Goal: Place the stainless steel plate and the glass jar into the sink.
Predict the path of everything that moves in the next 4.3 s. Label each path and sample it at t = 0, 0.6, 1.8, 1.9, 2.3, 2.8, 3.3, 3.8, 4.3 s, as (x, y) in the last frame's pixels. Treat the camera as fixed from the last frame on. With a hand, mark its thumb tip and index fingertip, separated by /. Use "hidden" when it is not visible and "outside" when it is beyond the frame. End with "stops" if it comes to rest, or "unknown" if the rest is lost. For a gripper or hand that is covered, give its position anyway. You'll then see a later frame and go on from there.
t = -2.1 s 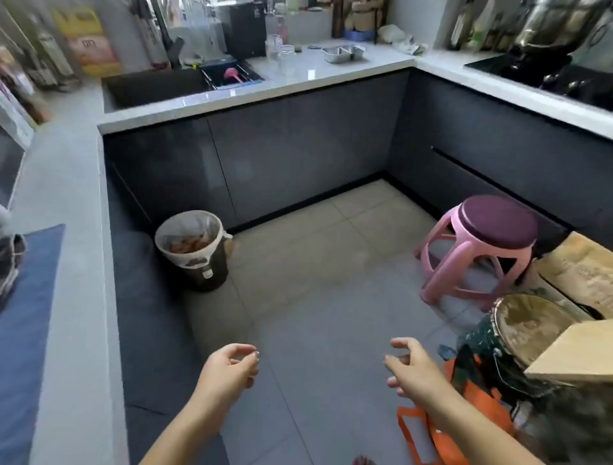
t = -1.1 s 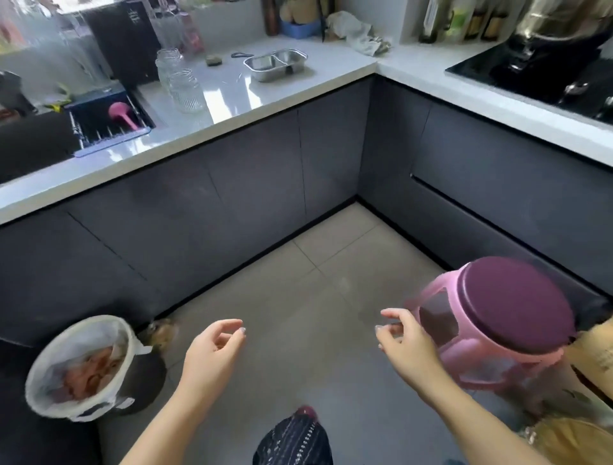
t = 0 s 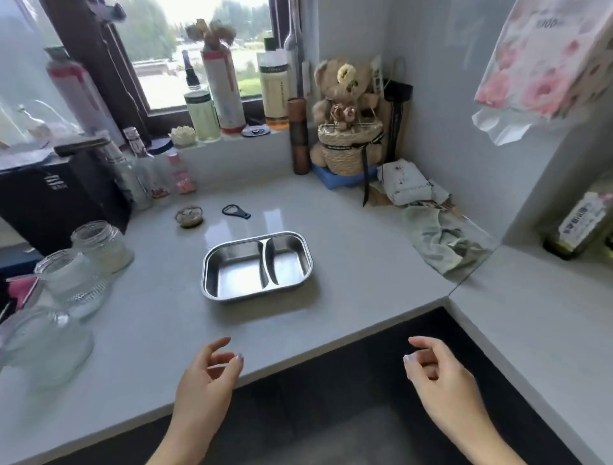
stainless steel divided plate: (257, 266) (261, 265) outside outside outside outside outside outside outside
left hand: (243, 355)/(238, 335) (230, 283)/(213, 281) outside outside outside outside outside outside outside
right hand: (404, 356)/(404, 341) (301, 263)/(308, 253) outside outside outside outside outside outside outside

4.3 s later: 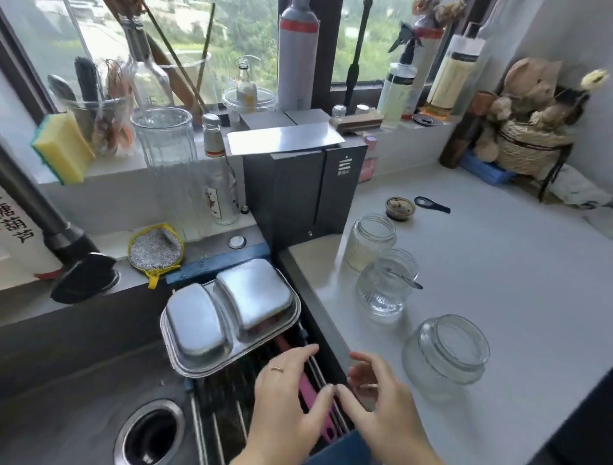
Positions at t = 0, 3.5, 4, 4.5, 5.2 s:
large smooth glass jar: (445, 355) outside stops
ribbed glass jar with spoon: (388, 284) hidden (43, 414) stops
small ribbed glass jar: (371, 242) (371, 242) (371, 242) (371, 242) (303, 297)
left hand: (333, 390)/(319, 346) outside (15, 418)/outside (298, 319)/(278, 274) (341, 325)/(273, 273)

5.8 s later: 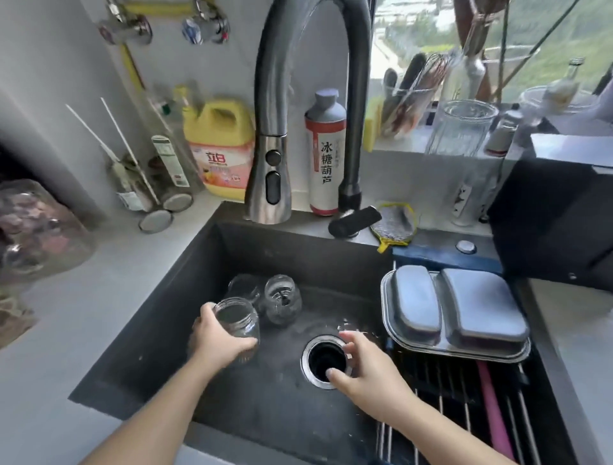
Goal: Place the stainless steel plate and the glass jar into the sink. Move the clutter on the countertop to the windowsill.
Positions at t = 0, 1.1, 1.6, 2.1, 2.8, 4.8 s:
small ribbed glass jar: (236, 328) (256, 329) hidden hidden hidden hidden
small round tin: outside outside outside outside outside (612, 118)
black bottle opener: outside outside outside outside outside (591, 130)
left hand: (258, 339)/(220, 307) (288, 301)/(245, 267) outside outside outside unknown
right hand: (323, 369)/(335, 328) (408, 357)/(409, 331) outside outside outside unknown

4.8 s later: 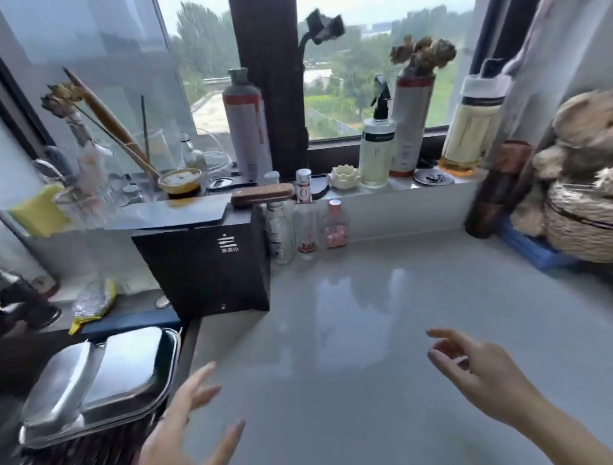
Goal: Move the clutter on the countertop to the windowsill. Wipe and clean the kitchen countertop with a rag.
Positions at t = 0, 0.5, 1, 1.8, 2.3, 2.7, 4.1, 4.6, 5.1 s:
gray-green rag: hidden outside outside (484, 292) (479, 293) (494, 300) outside stops
spray bottle with black trigger: (376, 149) (376, 149) (376, 149) (376, 149) (366, 144) (413, 204) outside hidden hidden

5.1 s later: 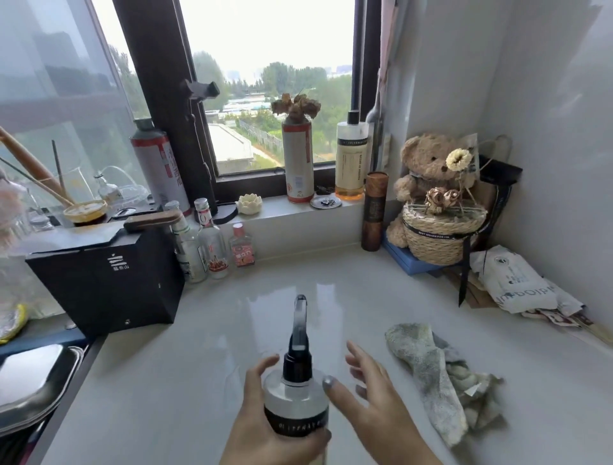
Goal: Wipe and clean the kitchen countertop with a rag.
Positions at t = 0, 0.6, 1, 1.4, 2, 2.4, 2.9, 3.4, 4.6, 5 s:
gray-green rag: (444, 376) (400, 335) (394, 332) (389, 330) (354, 383) (255, 424) (197, 439) (240, 363) (284, 305) (223, 337)
spray bottle with black trigger: hidden (303, 257) (294, 223) (299, 242) stops

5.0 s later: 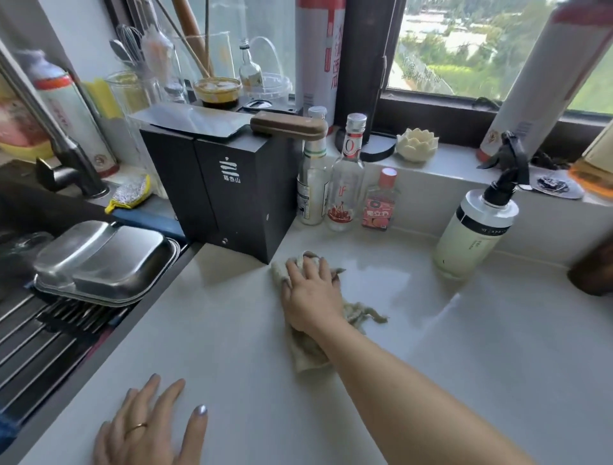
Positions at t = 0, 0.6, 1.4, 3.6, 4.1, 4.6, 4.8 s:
gray-green rag: (316, 309) (326, 286) (316, 293) hidden outside (523, 318) (424, 297)
spray bottle with black trigger: (475, 231) (475, 231) (475, 231) (475, 231) (474, 228) (328, 226) (313, 222)
left hand: (212, 412)/(189, 401) (224, 386)/(197, 390) (218, 415)/(197, 410) unknown
right hand: (287, 278)/(292, 257) (304, 257)/(308, 243) (285, 270)/(278, 251) unknown

